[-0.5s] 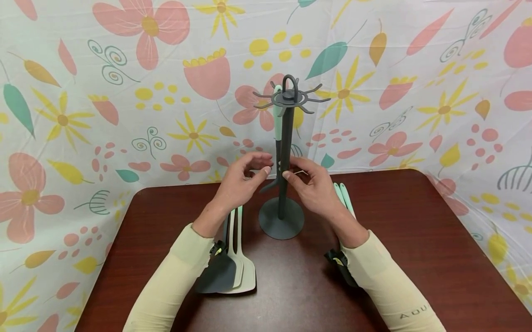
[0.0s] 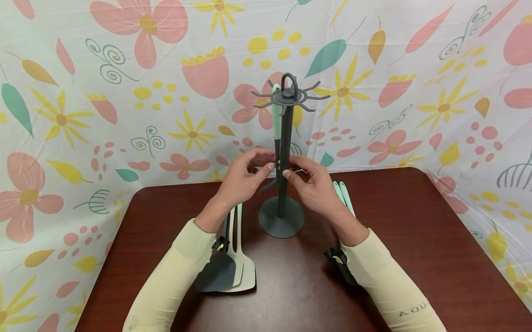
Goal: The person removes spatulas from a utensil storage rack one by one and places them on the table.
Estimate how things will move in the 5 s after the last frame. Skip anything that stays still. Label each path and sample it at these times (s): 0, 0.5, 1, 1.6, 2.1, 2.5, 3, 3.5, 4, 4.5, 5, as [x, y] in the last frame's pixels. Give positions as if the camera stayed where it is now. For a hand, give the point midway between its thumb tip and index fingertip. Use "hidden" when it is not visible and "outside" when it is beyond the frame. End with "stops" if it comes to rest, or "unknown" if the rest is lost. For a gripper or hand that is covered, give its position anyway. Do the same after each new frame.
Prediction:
dark gray spatula with mint handle: [278, 147] [277, 147] [277, 147] [276, 147] [274, 146] [273, 145] [272, 144] [271, 143] [269, 142] [266, 141] [262, 142]
left hand: [283, 159] [287, 157] [288, 156] [286, 156] [284, 157] [282, 156] [282, 154] [281, 153] [279, 150] [277, 149] [272, 150]

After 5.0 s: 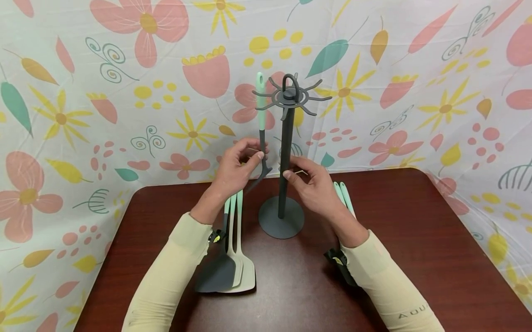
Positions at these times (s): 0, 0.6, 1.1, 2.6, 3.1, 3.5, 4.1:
dark gray spatula with mint handle: [263, 142] [255, 147] [252, 151] [236, 164] [234, 168] [230, 173] [227, 181]
left hand: [273, 151] [266, 153] [262, 158] [247, 172] [244, 176] [240, 180] [236, 186]

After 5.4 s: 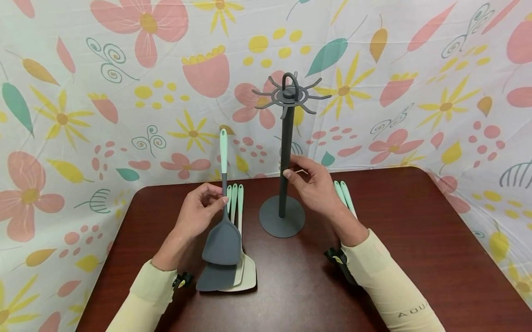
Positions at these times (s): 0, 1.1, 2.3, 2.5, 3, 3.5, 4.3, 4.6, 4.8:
dark gray spatula with mint handle: [224, 196] [222, 213] [220, 229] [220, 230] [220, 233] stops
left hand: [235, 196] [231, 210] [229, 223] [228, 225] [229, 228] stops

